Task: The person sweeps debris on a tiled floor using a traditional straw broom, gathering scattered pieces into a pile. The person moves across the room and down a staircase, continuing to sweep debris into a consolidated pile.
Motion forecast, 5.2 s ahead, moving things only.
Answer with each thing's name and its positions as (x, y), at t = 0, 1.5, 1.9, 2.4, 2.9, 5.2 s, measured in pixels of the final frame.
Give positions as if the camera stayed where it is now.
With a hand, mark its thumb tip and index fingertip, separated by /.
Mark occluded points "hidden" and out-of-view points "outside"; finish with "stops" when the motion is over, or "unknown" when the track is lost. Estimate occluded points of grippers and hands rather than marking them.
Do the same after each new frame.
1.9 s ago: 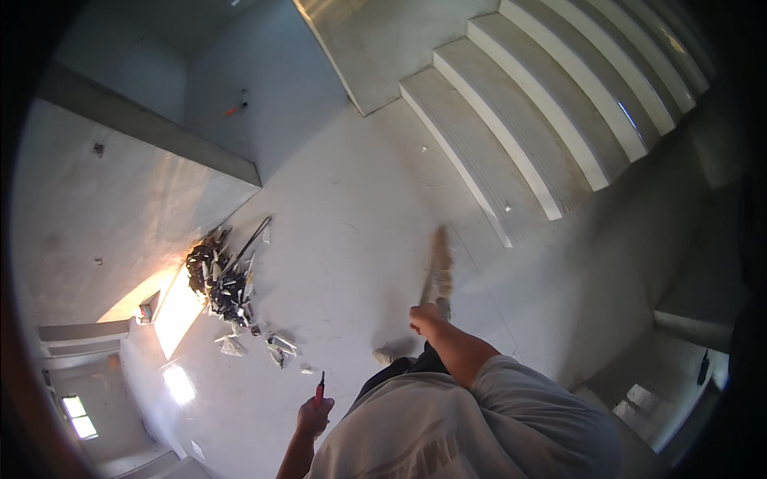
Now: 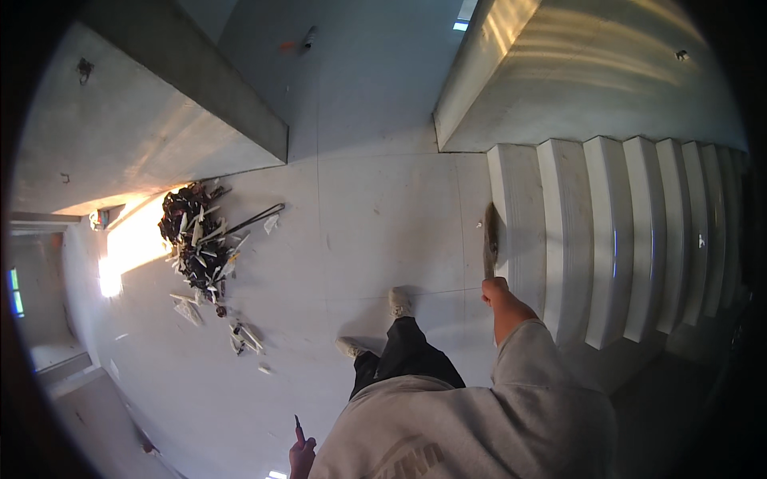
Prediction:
straw broom: (490, 243) (227, 340) (262, 399) (175, 300) (151, 313) hidden
red utility knife: (300, 432) (289, 449) (327, 472) (262, 456) (238, 442) (134, 421)
pile of black tape and white scraps: (198, 237) (198, 237) (198, 237) (193, 235) (181, 224) (181, 224)
small cluster of white and dark scraps: (246, 338) (246, 338) (246, 338) (219, 271) hidden hidden
left hand: (312, 439)/(313, 447) (299, 449)/(308, 455) (329, 470)/(341, 475) (263, 453)/(273, 457) (236, 438)/(245, 441) (132, 416)/(136, 418)
right hand: (481, 284)/(481, 287) (273, 349)/(274, 346) (276, 384)/(278, 380) (183, 285)/(186, 283) (164, 321)/(166, 317) (106, 343)/(107, 339)

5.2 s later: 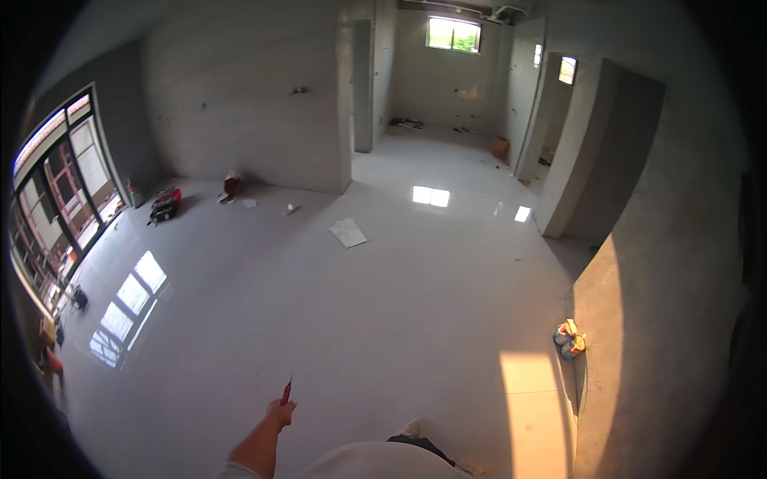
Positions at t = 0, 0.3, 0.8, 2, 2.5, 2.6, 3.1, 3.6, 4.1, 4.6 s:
straw broom: hidden hidden (483, 285) (539, 234) (562, 240) (562, 248) (589, 236) (612, 240) (632, 259) (648, 272)
red utility knife: (286, 392) (334, 378) hidden (454, 210) (522, 172) (526, 179) (566, 193) (596, 205) (616, 215) (633, 223)
left hand: (301, 403)/(295, 410) (336, 388)/(332, 391) (359, 330)/(356, 334) (458, 217)/(455, 217) (521, 177)/(519, 177) (524, 183)/(522, 182) (547, 200)/(545, 199) (590, 205)/(589, 205) (605, 212)/(603, 211) (632, 224)/(629, 223)
right hand: (477, 458)/(480, 458) (495, 413)/(498, 416) (499, 330)/(500, 339) (541, 250)/(541, 255) (552, 248)/(551, 251) (557, 252)/(556, 256) (586, 242)/(585, 245) (600, 237)/(597, 238) (624, 256)/(622, 257) (639, 264)/(637, 265)

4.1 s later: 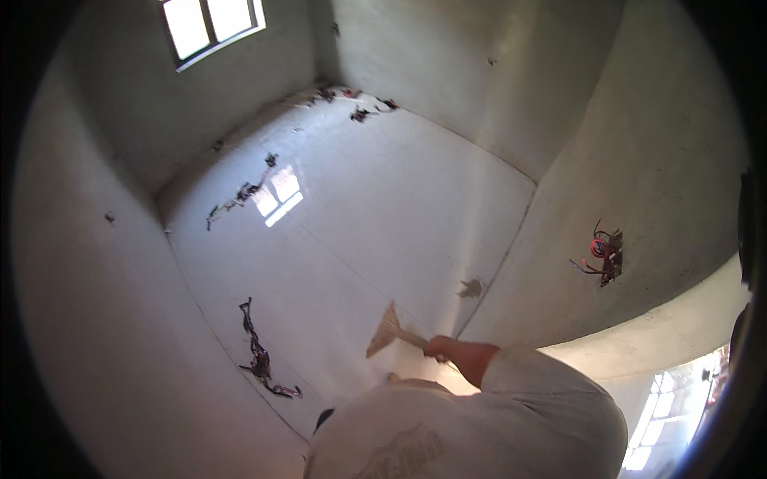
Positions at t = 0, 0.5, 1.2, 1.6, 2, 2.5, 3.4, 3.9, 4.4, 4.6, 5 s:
straw broom: (395, 332) (358, 275) (321, 204) (273, 161) (254, 153) (219, 137) (185, 144) (204, 129) (248, 125) (252, 142) (249, 126)
red utility knife: (268, 421) (228, 357) (211, 270) (196, 245) (177, 197) (171, 201) (152, 164) (150, 193) (168, 138) (178, 130) (186, 123)
bunch of thin white strips and dark tape: (221, 145) (221, 145) (221, 145) (221, 145) (221, 145) (221, 145) (221, 145) (226, 139) (273, 154) (298, 162) (278, 209)
left hand: (320, 456)/(321, 461) (237, 361)/(239, 369) (218, 272)/(218, 281) (202, 244)/(201, 251) (182, 196)/(181, 202) (177, 200)/(177, 203) (155, 162)/(154, 165) (151, 190)/(152, 195) (170, 138)/(168, 140) (179, 130)/(176, 132) (186, 124)/(183, 125)
right hand: (425, 356)/(434, 358) (386, 307)/(391, 312) (342, 205)/(348, 206) (293, 170)/(297, 170) (271, 162)/(275, 162) (238, 134)/(245, 133) (196, 138)/(201, 139) (216, 122)/(219, 124) (243, 127)/(247, 129) (241, 144)/(243, 147) (233, 132)/(235, 134)

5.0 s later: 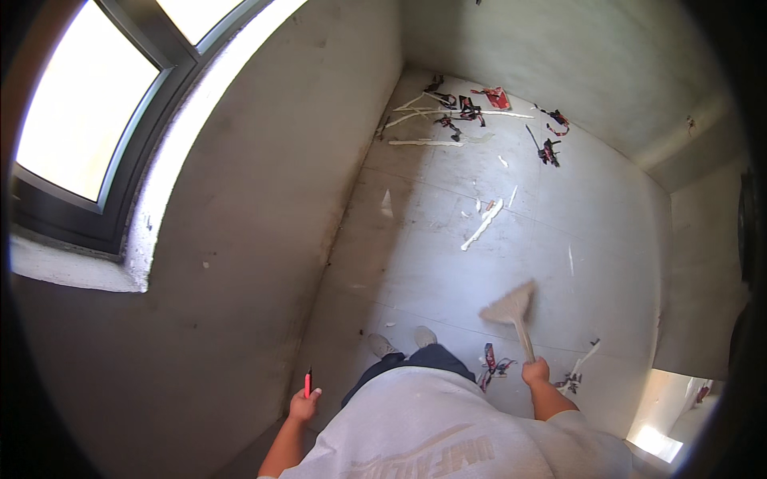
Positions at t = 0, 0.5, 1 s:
straw broom: (516, 314) (386, 230) (525, 225)
red utility knife: (308, 383) (279, 382) (331, 267)
left hand: (319, 391)/(316, 397) (292, 389)/(288, 392) (339, 280)/(332, 287)
right hand: (529, 365)/(533, 362) (421, 265)/(424, 260) (541, 272)/(543, 271)

